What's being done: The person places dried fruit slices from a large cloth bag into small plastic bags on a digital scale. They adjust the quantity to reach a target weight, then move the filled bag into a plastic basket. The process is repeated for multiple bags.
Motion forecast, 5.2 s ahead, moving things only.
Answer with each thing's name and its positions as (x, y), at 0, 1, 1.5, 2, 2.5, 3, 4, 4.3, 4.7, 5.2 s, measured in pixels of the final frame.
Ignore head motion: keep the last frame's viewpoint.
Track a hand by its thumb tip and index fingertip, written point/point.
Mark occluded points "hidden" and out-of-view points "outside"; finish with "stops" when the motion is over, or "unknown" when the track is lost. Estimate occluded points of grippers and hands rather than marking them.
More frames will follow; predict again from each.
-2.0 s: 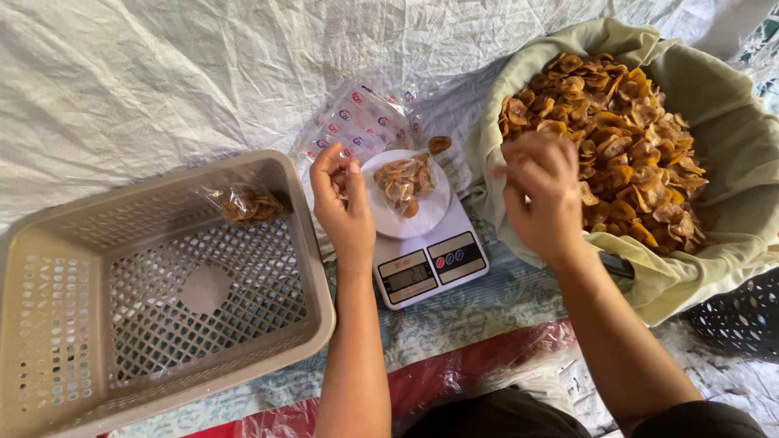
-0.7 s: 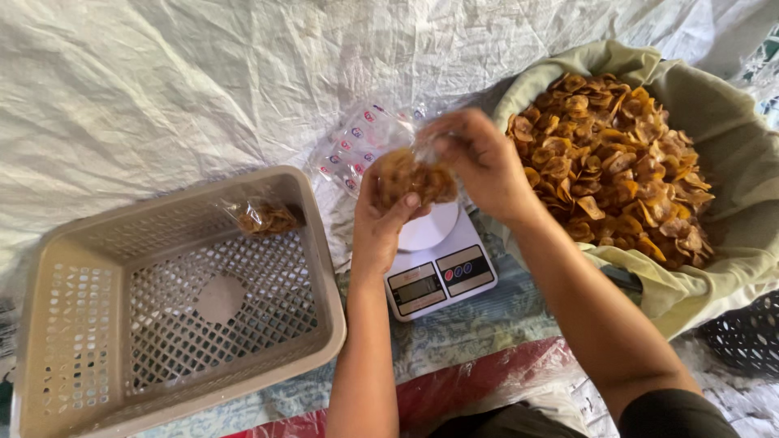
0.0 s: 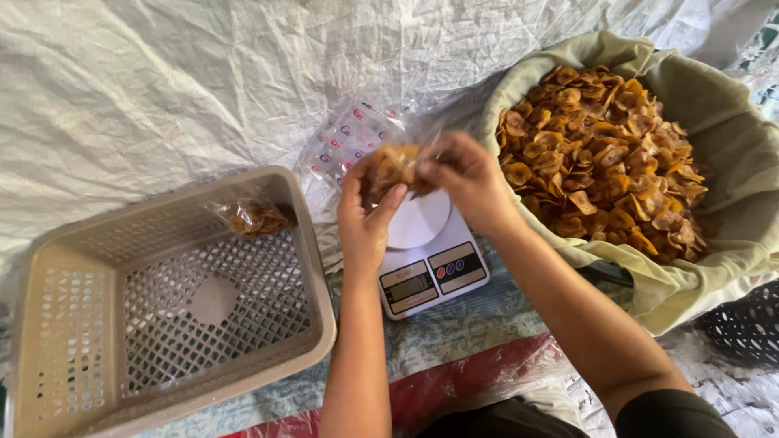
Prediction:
small clear bag filled with fruit chips: (399, 168) (411, 164) (388, 180) (392, 182) (340, 174) (225, 254) (231, 264) stops
left hand: (402, 189)/(377, 158) (383, 181)/(378, 163) (390, 186)/(379, 164) (370, 182)/(364, 165) (303, 204)/(311, 178) (330, 193)/(341, 181) (339, 210)/(345, 197) (325, 200)/(326, 185) (318, 198)/(320, 185) (315, 197)/(317, 184)
right hand: (428, 168)/(428, 163) (439, 139)/(437, 141) (411, 185)/(410, 166) (407, 170)/(406, 167) (388, 154)/(382, 153) (243, 238)/(246, 232) (377, 154)/(378, 141) (406, 143)/(406, 131) (379, 143)/(372, 139) (385, 124)/(405, 98)

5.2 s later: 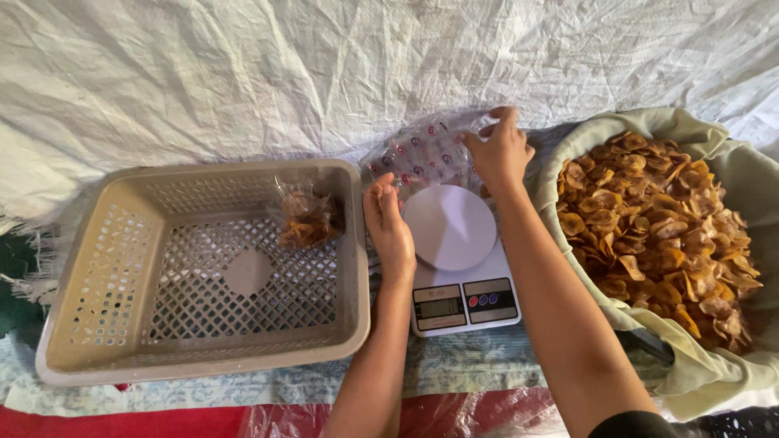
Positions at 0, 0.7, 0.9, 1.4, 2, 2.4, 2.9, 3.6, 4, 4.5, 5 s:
empty small clear plastic bag: (460, 136) (462, 211) (450, 214) (447, 182) (457, 178) (452, 181) (454, 173) (439, 173) (433, 180) (430, 178) (428, 172)
logo-printed packet of plastic bags: (417, 153) (417, 153) (417, 153) (417, 153) (417, 153) (417, 153) (417, 153) (417, 153) (417, 153) (423, 154) (425, 136)
left hand: (387, 188)/(390, 176) (438, 202)/(400, 158) (434, 196)/(427, 158) (425, 191)/(432, 187) (450, 212)/(435, 164) (446, 199)/(447, 187) (458, 201)/(454, 175) (412, 192)/(417, 190) (406, 188)/(411, 185) stops
right hand: (465, 136)/(491, 116) (477, 158)/(472, 154) (463, 178)/(466, 178) (477, 162)/(471, 150) (479, 173)/(489, 147) (471, 172)/(472, 148) (470, 164)/(474, 136) (472, 228)/(501, 210) (475, 220)/(496, 205) (447, 171)/(483, 156) (454, 145)/(462, 148)

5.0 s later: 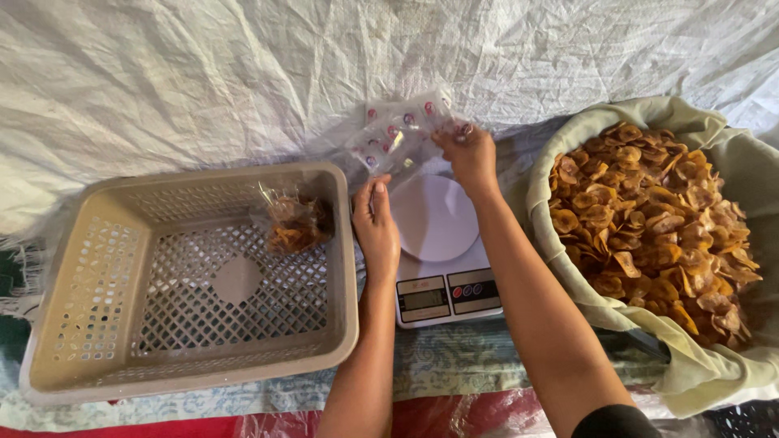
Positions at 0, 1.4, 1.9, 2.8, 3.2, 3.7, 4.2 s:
white digital kitchen scale: (442, 253) (419, 261) (415, 261) stops
logo-printed packet of plastic bags: (399, 131) (384, 150) stops
left hand: (379, 186)/(386, 180) (398, 192)/(399, 177) (378, 186)/(383, 178) stops
right hand: (433, 138)/(442, 140) (424, 216)/(452, 218) (424, 216)/(452, 219) (454, 192)/(463, 185) (444, 206)/(456, 201) (449, 165)/(465, 147) (501, 200)/(548, 142)

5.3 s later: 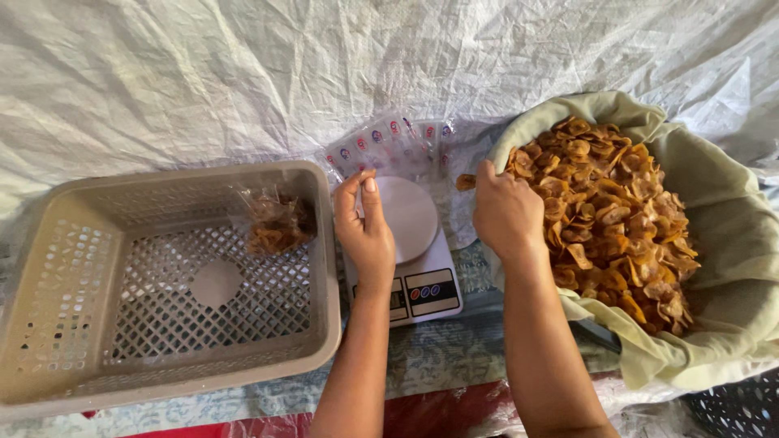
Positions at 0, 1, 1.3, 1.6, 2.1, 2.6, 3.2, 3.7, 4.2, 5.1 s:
empty small clear plastic bag: (397, 168) (397, 169) (398, 169) (402, 171) (404, 173) (412, 178) (405, 199) (404, 198) (403, 197) (408, 193)
left hand: (368, 183)/(370, 175) (374, 183)/(377, 176) (374, 183)/(377, 176) (383, 185)/(387, 181) (382, 182)/(386, 173) (398, 185)/(396, 191) (384, 183)/(373, 194) (412, 197)/(387, 169) (378, 185)/(364, 175) (394, 187)/(385, 180)
right hand: (488, 198)/(489, 176) (486, 173)/(459, 172) (477, 181)/(463, 183) (468, 181)/(463, 171) (458, 119)/(435, 77) (417, 180)/(416, 172) (408, 184)/(429, 154) (410, 179)/(406, 176) (428, 181)/(425, 162) (423, 186)/(430, 183)

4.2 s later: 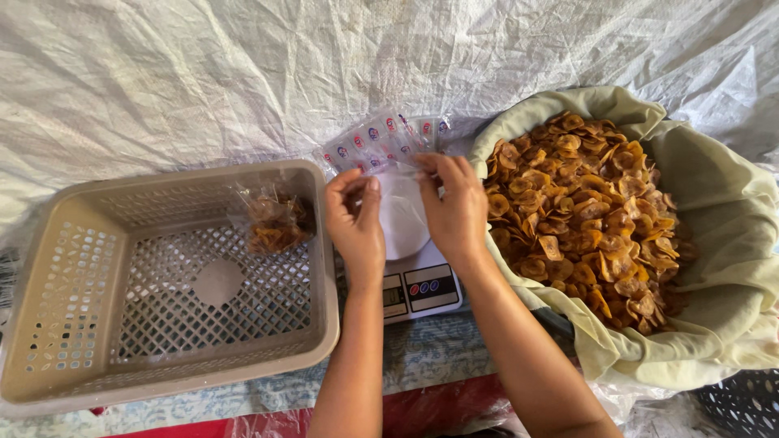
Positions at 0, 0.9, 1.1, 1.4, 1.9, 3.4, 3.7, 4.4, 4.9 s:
empty small clear plastic bag: (398, 195) (403, 191) (407, 185) (409, 183) (408, 180) (404, 167) (409, 160) (408, 167) (403, 168)
left hand: (373, 183)/(360, 173) (389, 185)/(380, 178) (389, 185)/(382, 179) (397, 189)/(389, 184) (389, 185)/(380, 176) (395, 184)/(380, 164) (396, 187)/(380, 167) stops
right hand: (423, 178)/(420, 160) (417, 184)/(425, 180) (427, 184)/(421, 166) (429, 195)/(416, 191) (424, 192)/(418, 188) (503, 174)/(512, 175) (499, 195)/(504, 189) (516, 159)/(523, 151) (513, 172)/(512, 163)

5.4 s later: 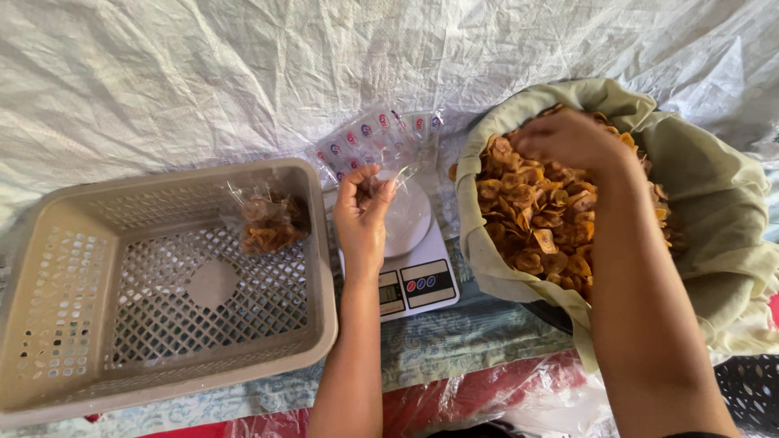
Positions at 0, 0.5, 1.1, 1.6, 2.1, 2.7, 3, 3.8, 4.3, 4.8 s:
right hand: (524, 145)/(517, 141) (535, 147)/(535, 136) (547, 148)/(558, 114) (575, 121)/(570, 107) (553, 130)/(548, 118) (551, 154)/(547, 134) (542, 155)/(537, 145) (520, 146)/(514, 119) (531, 150)/(528, 134) (534, 108)/(541, 96)

